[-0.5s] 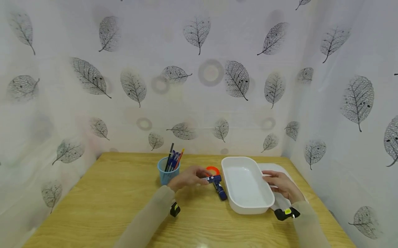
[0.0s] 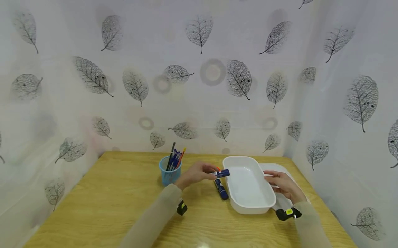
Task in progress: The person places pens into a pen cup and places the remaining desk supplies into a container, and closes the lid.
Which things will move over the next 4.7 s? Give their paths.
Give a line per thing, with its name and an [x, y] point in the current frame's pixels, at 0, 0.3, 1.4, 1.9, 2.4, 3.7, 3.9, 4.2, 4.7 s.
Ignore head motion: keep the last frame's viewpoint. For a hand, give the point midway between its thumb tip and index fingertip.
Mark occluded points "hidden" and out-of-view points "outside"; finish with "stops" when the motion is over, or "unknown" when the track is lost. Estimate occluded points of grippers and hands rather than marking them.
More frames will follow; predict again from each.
small blue glue stick: [220, 174] [228, 176] [248, 181] [250, 184] [250, 203] stops
left hand: [218, 176] [226, 177] [246, 182] [249, 185] [249, 185] [225, 178] [222, 178] [220, 182] [221, 186]

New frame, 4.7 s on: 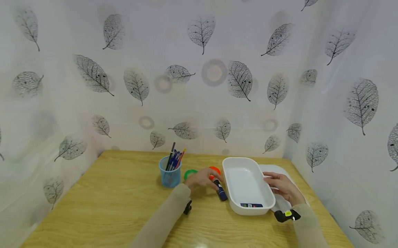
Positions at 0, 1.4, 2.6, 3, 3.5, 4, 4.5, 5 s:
large blue glue stick: [220, 189] [216, 193] [218, 175] [223, 175] [233, 176] [242, 177] [247, 182] [249, 182]
left hand: [220, 187] [215, 194] [217, 177] [221, 176] [231, 177] [241, 180] [247, 184] [248, 184]

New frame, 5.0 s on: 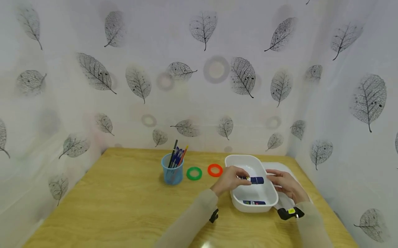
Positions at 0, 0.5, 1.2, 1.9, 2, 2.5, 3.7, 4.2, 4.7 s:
large blue glue stick: [251, 180] [251, 180] [249, 199] stops
left hand: [251, 182] [251, 182] [248, 177] [244, 175] [243, 175] [229, 172] [214, 174] [213, 177] [214, 181]

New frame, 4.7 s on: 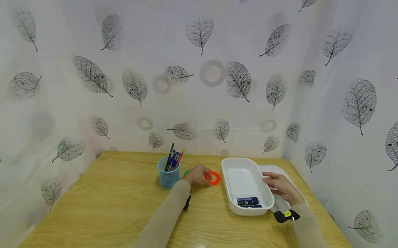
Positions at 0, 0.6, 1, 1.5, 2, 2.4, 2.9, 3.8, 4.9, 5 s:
orange tape roll: [213, 178] [211, 179] [211, 170] [213, 165] [218, 165] [225, 169] [232, 173] [241, 179] [236, 187] [236, 187]
left hand: [211, 183] [210, 183] [211, 177] [214, 171] [220, 172] [224, 175] [232, 180] [242, 184] [238, 178] [238, 178]

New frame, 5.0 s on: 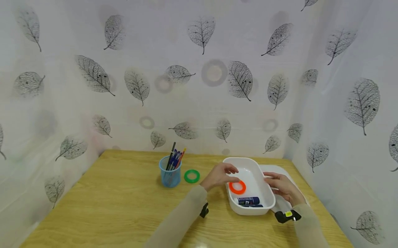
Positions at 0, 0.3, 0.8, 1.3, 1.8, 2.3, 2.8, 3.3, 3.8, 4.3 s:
green tape roll: [192, 176] [192, 176] [192, 176] [192, 176] [192, 176] [193, 174] [199, 180] [202, 182] [203, 183] [205, 179]
left hand: [239, 177] [236, 177] [225, 175] [212, 174] [202, 175] [200, 174] [203, 184] [202, 189] [202, 189] [205, 184]

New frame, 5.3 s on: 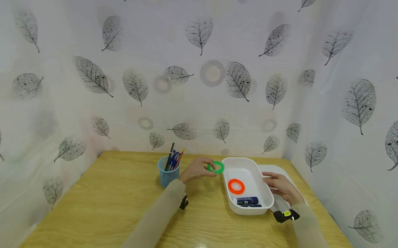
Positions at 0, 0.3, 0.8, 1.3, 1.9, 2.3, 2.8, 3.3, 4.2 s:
green tape roll: [216, 167] [220, 167] [228, 169] [235, 173] [234, 172] [233, 179] stops
left hand: [216, 174] [220, 174] [228, 175] [235, 179] [237, 177] [237, 172] [234, 172] [231, 174] [227, 181]
right hand: [262, 177] [262, 176] [262, 176] [262, 177] [262, 176] [262, 176] [263, 177] [267, 178] [289, 179]

